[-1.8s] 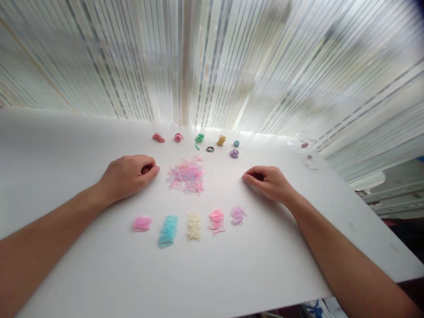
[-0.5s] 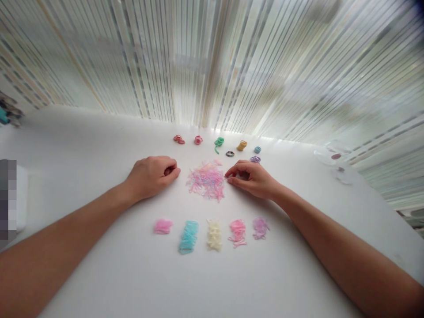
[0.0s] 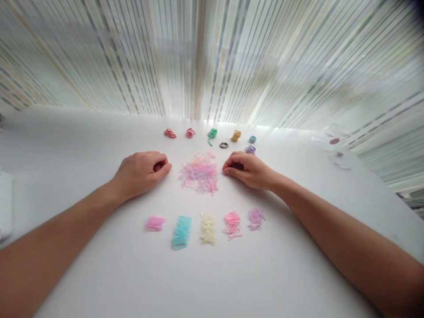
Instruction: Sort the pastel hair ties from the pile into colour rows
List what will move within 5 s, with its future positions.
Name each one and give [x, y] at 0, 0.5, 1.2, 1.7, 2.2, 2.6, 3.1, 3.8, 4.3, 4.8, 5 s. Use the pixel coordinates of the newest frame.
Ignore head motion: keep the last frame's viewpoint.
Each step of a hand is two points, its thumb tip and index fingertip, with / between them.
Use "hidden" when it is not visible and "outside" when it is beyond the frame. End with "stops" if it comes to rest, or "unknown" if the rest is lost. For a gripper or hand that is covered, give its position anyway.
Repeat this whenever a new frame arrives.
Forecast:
light pink hair tie: hidden [230, 168] [227, 184] [228, 188] [198, 199] [162, 220] [162, 223] hidden hidden hidden hidden
left hand: [168, 165]/[160, 172] [168, 165]/[160, 172] [168, 165]/[160, 171] [169, 167]/[162, 175] [170, 168]/[165, 175] [173, 167]/[169, 174] [171, 167]/[167, 174] [171, 166]/[165, 175] [169, 165]/[160, 172] stops
right hand: [223, 171]/[224, 174] [233, 166]/[236, 170] [234, 183]/[232, 181] [228, 187]/[236, 189] [197, 198]/[209, 203] [165, 218]/[171, 225] [171, 218]/[169, 225] [188, 196]/[192, 201] [227, 157]/[233, 157] [224, 170]/[218, 169] [226, 172]/[223, 174]

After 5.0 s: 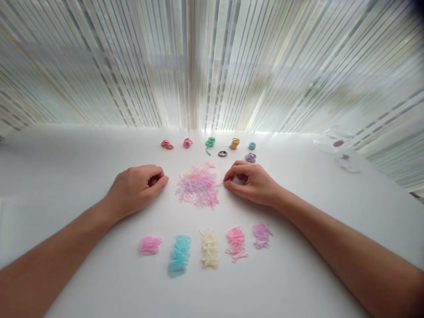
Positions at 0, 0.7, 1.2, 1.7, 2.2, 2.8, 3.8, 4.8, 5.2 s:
pale yellow hair tie: [219, 185] [220, 183] [223, 174] [225, 169] [221, 191] [226, 180] [211, 239] hidden hidden
right hand: [227, 182]/[224, 185] [226, 183]/[225, 185] [231, 173]/[229, 177] [232, 170]/[232, 174] [227, 189]/[228, 191] [228, 181]/[232, 186] [222, 237]/[222, 249] [232, 177]/[232, 178] [231, 174]/[231, 178]

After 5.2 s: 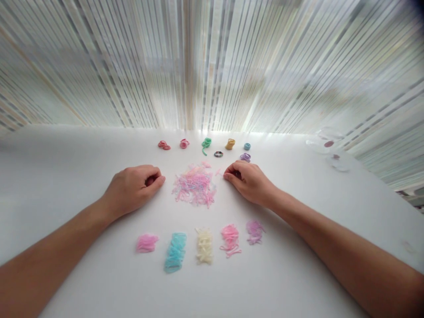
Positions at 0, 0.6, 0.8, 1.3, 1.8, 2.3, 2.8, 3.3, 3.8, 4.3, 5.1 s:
coral pink hair tie: [217, 173] [217, 173] [217, 173] [217, 173] [217, 173] [217, 173] [217, 173] [222, 176] [223, 176] [222, 177] [223, 180]
right hand: [226, 174]/[226, 179] [232, 193]/[241, 198] [235, 192]/[244, 195] [239, 197]/[238, 196] [234, 194]/[235, 196] [232, 180]/[229, 177] [229, 179]/[228, 183] [228, 175]/[224, 175] [228, 174]/[226, 177] [228, 175]/[227, 179] [228, 176]/[231, 180]

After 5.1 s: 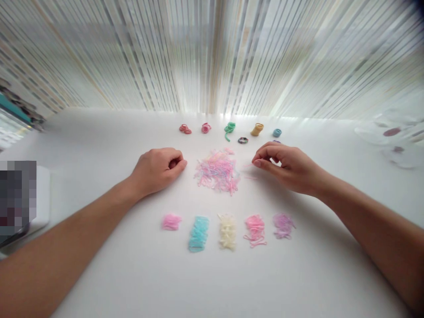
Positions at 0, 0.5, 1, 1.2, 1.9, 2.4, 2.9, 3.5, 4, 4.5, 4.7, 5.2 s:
coral pink hair tie: [247, 167] [247, 171] [247, 171] [255, 164] [258, 227] [258, 225] hidden hidden hidden hidden hidden hidden
light pink hair tie: [248, 178] [248, 178] [248, 178] [248, 178] [248, 178] [248, 178] [248, 178] [249, 176] [249, 180] [220, 203] [189, 218] [162, 231]
left hand: [184, 163]/[176, 170] [183, 161]/[174, 169] [183, 161]/[174, 168] [182, 161]/[175, 168] [182, 162]/[174, 167] [182, 161]/[174, 166] [182, 162]/[174, 167] [183, 162]/[175, 168] [183, 162]/[175, 168] [184, 163]/[175, 170] [185, 164]/[180, 171] [187, 163]/[185, 170]
right hand: [253, 163]/[255, 168] [256, 172]/[252, 170] [253, 171]/[253, 173] [261, 163]/[263, 168] [274, 223]/[272, 232] [274, 222]/[269, 230] [271, 186]/[268, 182] [257, 177]/[256, 181] [256, 180]/[259, 187] [225, 204]/[244, 214] [206, 211]/[219, 223] [182, 222]/[184, 232]

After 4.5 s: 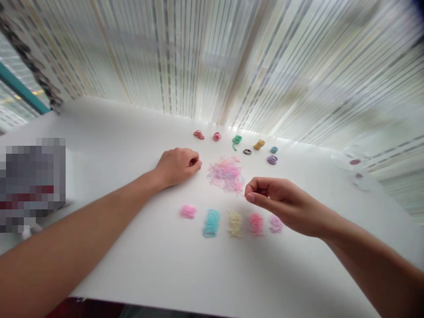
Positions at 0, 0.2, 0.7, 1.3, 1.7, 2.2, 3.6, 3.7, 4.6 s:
light pink hair tie: [240, 193] [217, 203] [187, 215] [188, 216] hidden hidden hidden hidden hidden
right hand: [241, 196]/[252, 208] [224, 201]/[233, 213] [198, 211]/[198, 220] [199, 215]/[198, 220] [228, 199]/[233, 203] [258, 161]/[261, 164] [247, 175]/[245, 177] [248, 175]/[247, 177] [251, 180]/[249, 181]

